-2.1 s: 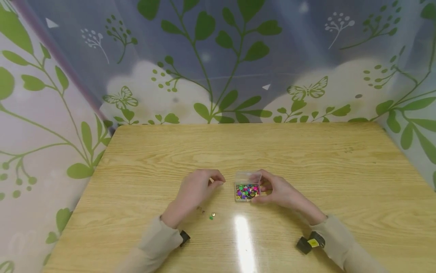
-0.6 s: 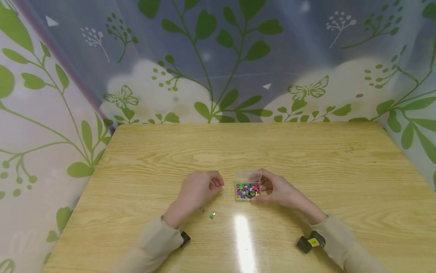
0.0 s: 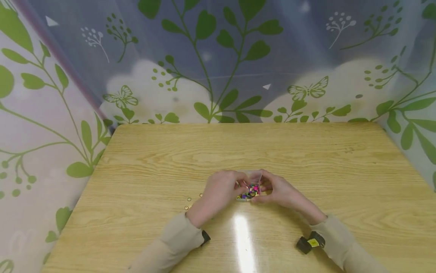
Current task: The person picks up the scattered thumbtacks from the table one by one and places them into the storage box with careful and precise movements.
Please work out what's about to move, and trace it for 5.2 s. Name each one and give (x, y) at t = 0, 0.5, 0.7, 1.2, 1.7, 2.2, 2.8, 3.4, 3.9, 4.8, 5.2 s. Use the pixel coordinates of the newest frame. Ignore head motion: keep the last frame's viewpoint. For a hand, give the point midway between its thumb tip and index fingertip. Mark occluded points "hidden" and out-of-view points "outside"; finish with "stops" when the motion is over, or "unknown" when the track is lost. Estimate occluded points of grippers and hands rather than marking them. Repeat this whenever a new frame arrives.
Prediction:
gold thumbtack: (201, 195) (201, 195) (201, 195) (201, 195) (207, 187) (237, 188) hidden hidden hidden hidden hidden
gold thumbtack: (189, 199) (189, 199) (189, 199) (189, 199) (189, 199) (189, 199) (189, 199) (188, 198) (188, 198) (229, 189) hidden
left hand: (248, 185) (244, 186) (228, 179) (203, 190) (207, 185) (236, 186) (246, 186) (204, 186) (190, 195) (229, 187) (243, 186)

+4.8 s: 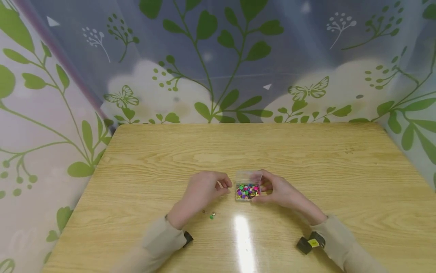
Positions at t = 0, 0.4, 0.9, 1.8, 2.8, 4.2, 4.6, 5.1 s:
red-rimmed gold thumbtack: hidden hidden hidden (187, 207) (233, 191) hidden hidden hidden
gold thumbtack: (191, 206) (191, 206) (191, 206) (191, 206) hidden (191, 206) (193, 194) (220, 194)
left hand: (229, 187) (243, 186) (232, 180) (189, 204) (234, 189) (193, 202) (195, 192) (220, 191)

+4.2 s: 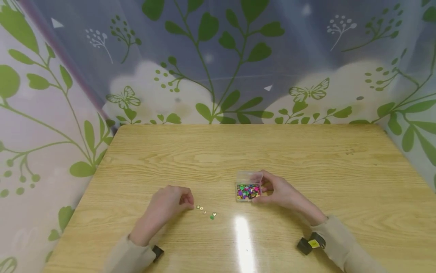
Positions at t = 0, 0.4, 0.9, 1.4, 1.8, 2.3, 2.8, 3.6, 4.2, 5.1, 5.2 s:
gold thumbtack: (192, 206) (194, 194) (221, 194) hidden hidden hidden hidden hidden hidden hidden hidden
gold thumbtack: (198, 206) (198, 206) hidden hidden hidden (199, 206) (199, 197) (234, 188) hidden hidden hidden
left hand: (194, 203) (196, 192) (220, 191) (242, 187) (228, 185) (200, 201) (200, 195) (234, 187) (233, 183) (204, 201) (203, 197)

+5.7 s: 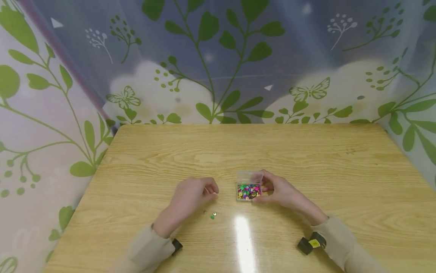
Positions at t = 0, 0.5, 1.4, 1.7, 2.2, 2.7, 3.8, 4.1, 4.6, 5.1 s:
gold thumbtack: (217, 194) (241, 188) hidden hidden hidden hidden hidden hidden hidden hidden
small gold thumbtack: (204, 211) (204, 211) (204, 211) (206, 211) (205, 197) (224, 195) hidden hidden hidden hidden
shiny gold thumbtack: (215, 214) (215, 214) (215, 214) (215, 214) (215, 214) (215, 214) (215, 214) (215, 213) (217, 200) (224, 199)
left hand: (217, 192) (241, 186) (215, 199) (206, 207) (207, 195) (225, 192) (223, 194) (216, 208) (218, 198) (224, 195)

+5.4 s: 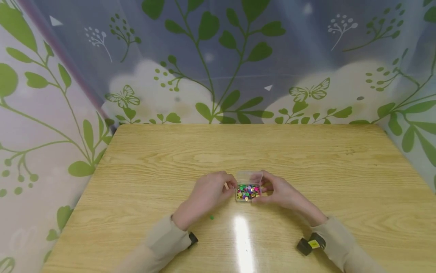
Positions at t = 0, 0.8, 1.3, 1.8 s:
green thumbtack: (211, 218) (211, 218) (213, 217) (219, 212)
left hand: (234, 187) (218, 202) (214, 213) (218, 208)

